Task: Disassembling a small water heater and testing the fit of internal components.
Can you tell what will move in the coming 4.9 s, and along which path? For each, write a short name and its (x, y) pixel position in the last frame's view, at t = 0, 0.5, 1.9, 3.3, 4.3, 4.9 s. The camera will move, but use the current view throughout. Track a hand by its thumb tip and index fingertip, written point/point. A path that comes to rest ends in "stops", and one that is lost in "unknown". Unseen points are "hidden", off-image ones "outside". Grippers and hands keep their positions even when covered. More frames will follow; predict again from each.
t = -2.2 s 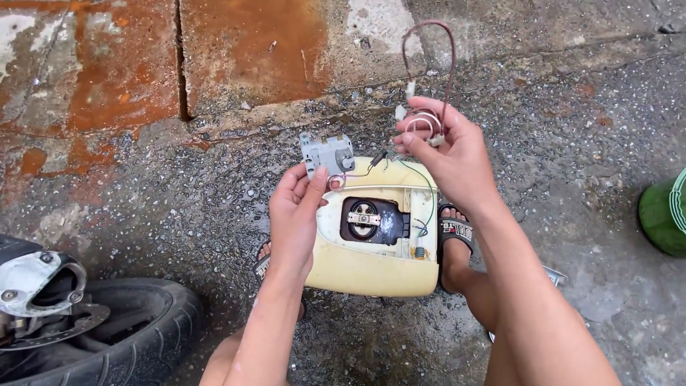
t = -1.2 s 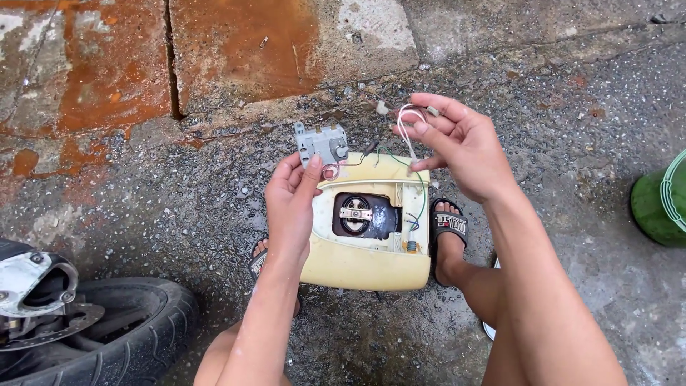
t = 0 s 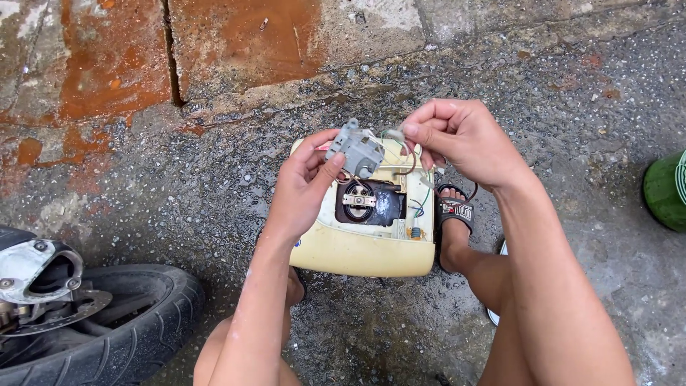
left hand: (342, 155)/(339, 130) (356, 162)/(352, 133) (353, 171)/(341, 144) (351, 158)/(335, 135) (342, 163)/(335, 137) (351, 169)/(341, 145)
right hand: (406, 130)/(401, 130) (399, 138)/(390, 136) (385, 146)/(379, 141) (400, 146)/(398, 145) (400, 147)/(396, 144) (399, 141)/(397, 137)

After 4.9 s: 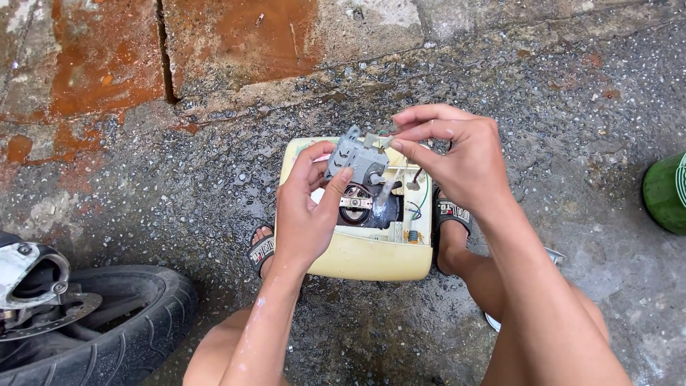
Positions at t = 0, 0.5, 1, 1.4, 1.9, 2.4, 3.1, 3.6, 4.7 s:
grey thermostat with wires: (357, 158) (357, 166) (350, 163) (338, 148) (338, 159) (341, 160) (348, 163) (334, 154) (342, 200)
left hand: (348, 171)/(337, 146) (348, 176)/(338, 153) (339, 172)/(329, 150) (327, 157)/(315, 131) (324, 170)/(319, 142) (327, 170)/(322, 143) (333, 174)/(324, 147) (321, 164)/(310, 147) (332, 191)/(331, 181)
right hand: (397, 143)/(395, 139) (389, 149)/(387, 153) (382, 151)/(378, 156) (398, 127)/(397, 103) (393, 151)/(374, 149) (393, 144)/(385, 140) (400, 159)/(397, 151) (399, 156)/(392, 125) (433, 179)/(433, 161)

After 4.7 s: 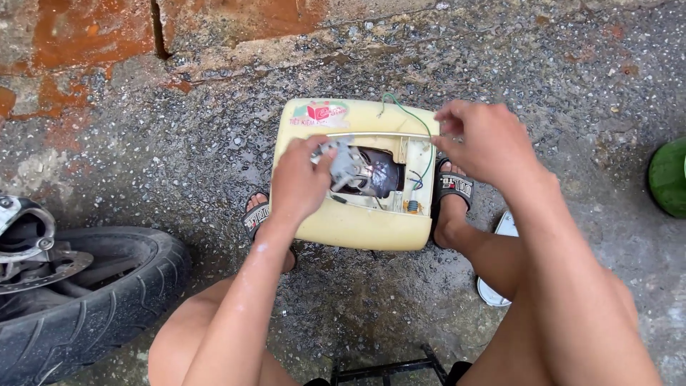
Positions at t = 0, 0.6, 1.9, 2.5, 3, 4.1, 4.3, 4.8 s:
grey thermostat with wires: (341, 163) (316, 160) (404, 141) (364, 172) (335, 126) (347, 103) stops
left hand: (332, 152)/(330, 142) (295, 144)/(301, 141) (412, 130)/(410, 132) (364, 182)/(357, 179) (333, 147)/(319, 137) (342, 121)/(334, 117) stops
right hand: (439, 143)/(440, 124) (390, 218)/(426, 211) (467, 140)/(480, 105) (454, 142)/(461, 111) (454, 158)/(458, 125) (424, 129)/(415, 117) (423, 131)/(414, 120) (418, 127)/(410, 119)

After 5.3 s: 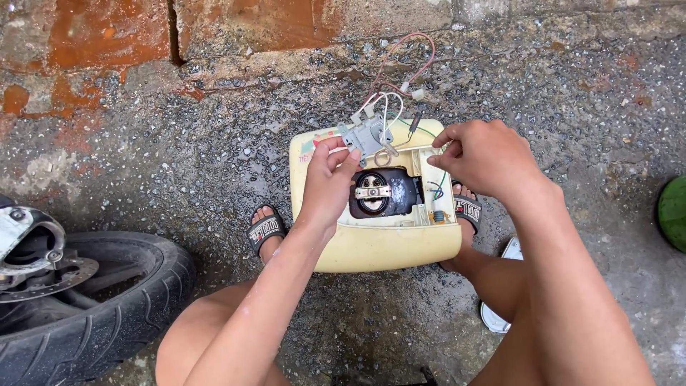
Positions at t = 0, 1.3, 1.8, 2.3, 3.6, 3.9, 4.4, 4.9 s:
grey thermostat with wires: (366, 138) (395, 146) (409, 146) (440, 177) (408, 192) stops
left hand: (355, 153)/(348, 142) (425, 150)/(405, 152) (436, 166)/(422, 159) (353, 217)/(342, 193) (352, 217)/(351, 220) (350, 215)/(350, 217) (368, 204)/(364, 203) (364, 204)/(365, 209)
right hand: (443, 162)/(437, 151) (405, 164)/(409, 121) (410, 171)/(423, 130) (439, 197)/(444, 165) (424, 206)/(420, 182) stops

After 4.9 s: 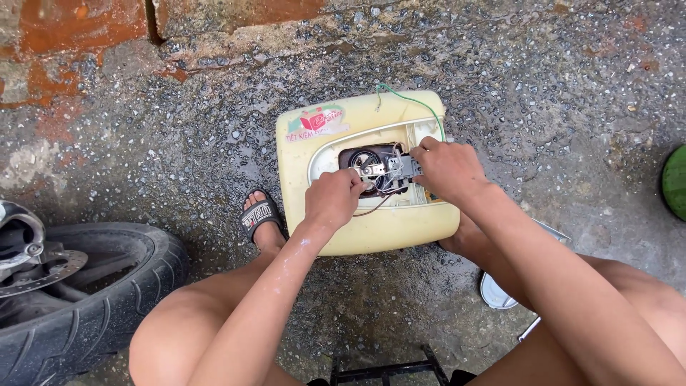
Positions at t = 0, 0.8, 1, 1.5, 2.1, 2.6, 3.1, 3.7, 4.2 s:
grey thermostat with wires: (403, 167) (602, 248) (537, 279) (503, 274) (503, 274) hidden hidden hidden hidden
small steel wrench: (530, 328) (530, 328) (530, 328) (530, 328) (534, 322) outside (384, 171) (373, 163) (368, 157)
left hand: (358, 185)/(359, 190) (343, 208)/(329, 183) (357, 216)/(337, 192) (362, 213)/(342, 187) (358, 214)/(338, 190) (346, 206)/(334, 190) (332, 193)/(325, 180) (332, 185)/(326, 180) (328, 184)/(336, 177)
right hand: (420, 180)/(419, 159) (587, 263)/(596, 280) (525, 288)/(530, 300) (511, 289)/(513, 299) (519, 328)/(521, 330) outside (396, 163)/(397, 162) (384, 152)/(387, 152) (371, 144)/(370, 139)

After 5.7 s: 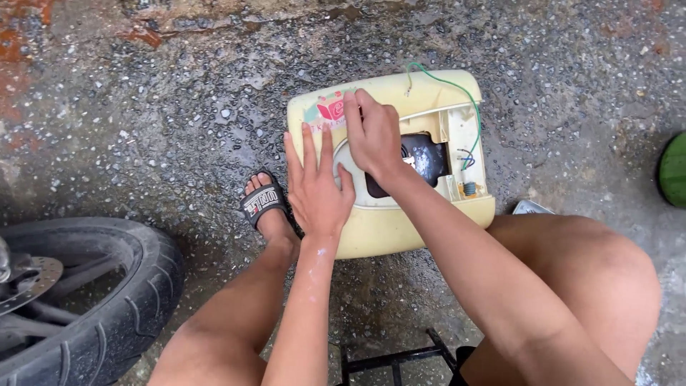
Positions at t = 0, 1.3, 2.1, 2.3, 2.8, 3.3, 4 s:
left hand: (339, 166)/(327, 129) (316, 155)/(308, 130) (316, 156)/(308, 131) (316, 155)/(308, 129) (318, 159)/(312, 134) (315, 157)/(308, 130) (316, 157)/(308, 130)
right hand: (349, 96)/(356, 122) (450, 80)/(435, 114) (375, 79)/(376, 111) (372, 88)/(374, 120) (343, 118)/(345, 137) (401, 74)/(393, 110) (400, 75)/(393, 106)

